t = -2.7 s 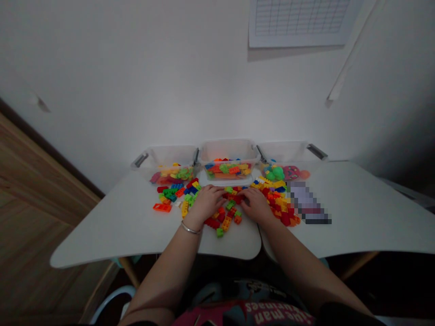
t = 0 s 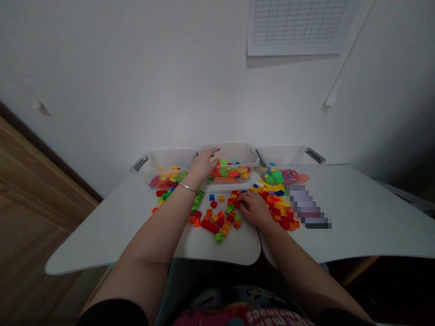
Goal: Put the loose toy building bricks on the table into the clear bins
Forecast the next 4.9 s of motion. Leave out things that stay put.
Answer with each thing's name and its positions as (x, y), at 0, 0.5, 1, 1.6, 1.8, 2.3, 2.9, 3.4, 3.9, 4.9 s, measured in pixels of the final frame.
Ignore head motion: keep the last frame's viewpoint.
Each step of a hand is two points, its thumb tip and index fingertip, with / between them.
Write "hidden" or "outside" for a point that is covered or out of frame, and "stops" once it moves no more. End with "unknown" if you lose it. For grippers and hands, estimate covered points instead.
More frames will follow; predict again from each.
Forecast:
red brick: hidden hidden hidden (237, 201) (240, 197) (247, 153) hidden hidden hidden hidden
left hand: (216, 161)/(219, 150) (219, 170)/(223, 163) (221, 204)/(222, 195) (217, 201)/(219, 197) (217, 201)/(219, 197) (217, 200)/(219, 195) (215, 200)/(217, 198) (216, 200)/(218, 197) (191, 191)/(192, 188) (192, 195)/(189, 196)
right hand: (242, 205)/(237, 203) (242, 204)/(237, 202) (239, 206)/(236, 199) (238, 206)/(234, 199) (240, 202)/(237, 193) (247, 158)/(248, 151) (237, 160)/(235, 156) (241, 189)/(236, 181) (240, 202)/(233, 195) (240, 202)/(234, 196)

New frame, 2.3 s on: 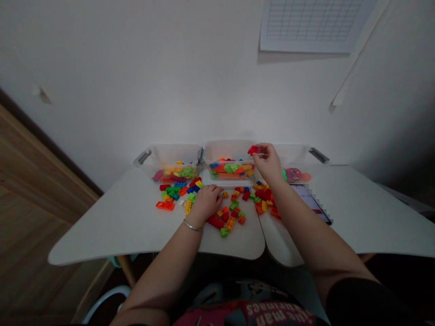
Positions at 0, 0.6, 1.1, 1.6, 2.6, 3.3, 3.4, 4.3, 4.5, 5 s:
long red brick: (196, 181) (196, 181) (196, 181) (196, 181) (195, 186) (212, 183) (219, 187) (237, 194) (240, 189) (251, 144)
left hand: (221, 195)/(223, 190) (220, 196)/(221, 193) (220, 195)/(222, 193) (196, 186)/(196, 182) (196, 190)/(193, 191) (209, 187)/(208, 180) (215, 191)/(215, 183) (209, 190)/(209, 186) stops
right hand: (254, 154)/(255, 147) (243, 156)/(241, 153) (246, 184)/(242, 177) (244, 197)/(237, 191) (244, 198)/(238, 192) (244, 197)/(238, 191) (242, 197)/(238, 190) (242, 197)/(240, 191) (245, 193)/(244, 188) (254, 152)/(256, 148)

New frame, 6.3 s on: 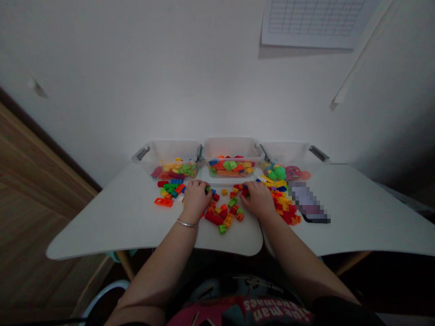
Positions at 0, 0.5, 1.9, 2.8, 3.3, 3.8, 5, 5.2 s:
small red brick: (245, 192) (244, 193) (242, 149) hidden hidden hidden hidden hidden
small blue brick: (240, 187) (240, 187) (240, 187) (240, 187) (240, 189) (241, 190) (250, 147) hidden
right hand: (241, 194)/(243, 186) (243, 196)/(246, 190) (238, 152)/(240, 151) (241, 188)/(237, 180) (239, 191)/(239, 188) (237, 192)/(240, 189) (247, 150)/(246, 146) (247, 151)/(246, 147)

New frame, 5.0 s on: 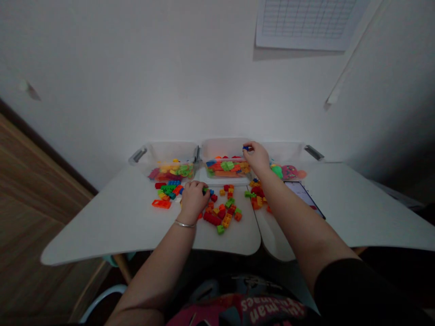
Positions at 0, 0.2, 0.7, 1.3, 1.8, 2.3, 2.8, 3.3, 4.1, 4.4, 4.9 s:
small light green brick: (248, 194) (248, 194) (248, 194) (249, 194) (248, 193) (251, 172) (247, 149) hidden hidden hidden hidden
right hand: (245, 151)/(243, 147) (245, 151)/(243, 147) (252, 173)/(252, 169) (243, 195)/(245, 192) (244, 194)/(243, 190) (250, 175)/(252, 169) (246, 152)/(245, 151) (242, 157)/(241, 155) (235, 194)/(228, 188) (237, 192)/(234, 189) (239, 193)/(238, 190)

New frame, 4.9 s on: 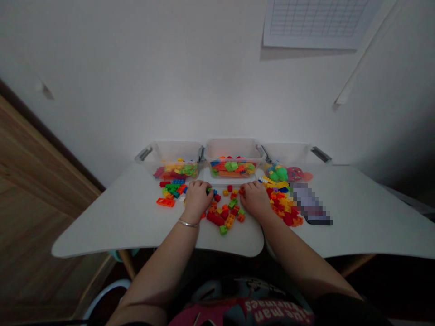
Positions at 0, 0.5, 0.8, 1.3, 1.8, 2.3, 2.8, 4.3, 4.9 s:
small orange brick: (242, 191) (243, 192) (247, 181) (249, 146) hidden hidden hidden hidden hidden
small yellow brick: (235, 193) (235, 193) (235, 193) (235, 193) (235, 193) (235, 193) hidden (257, 144) (249, 145)
right hand: (243, 193)/(242, 191) (243, 195)/(240, 191) (247, 183)/(247, 178) (249, 150)/(250, 145) (247, 153)/(245, 148) (243, 161)/(237, 159) (239, 195)/(231, 195) (255, 148)/(256, 147) (247, 148)/(247, 144)

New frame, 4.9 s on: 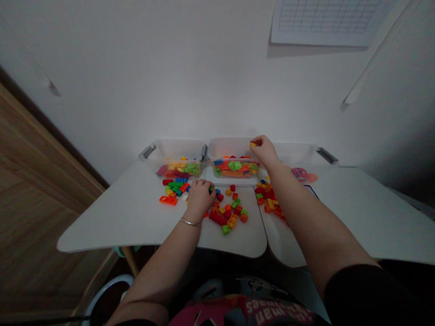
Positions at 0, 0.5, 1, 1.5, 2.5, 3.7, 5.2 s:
small red square brick: (232, 187) (232, 187) (232, 187) (236, 189) (243, 193) (246, 149) hidden
right hand: (252, 148)/(252, 143) (255, 142)/(256, 138) (236, 188)/(230, 186) (236, 192)/(234, 189) (244, 195)/(241, 192) (247, 152)/(244, 151) (240, 191)/(233, 186)

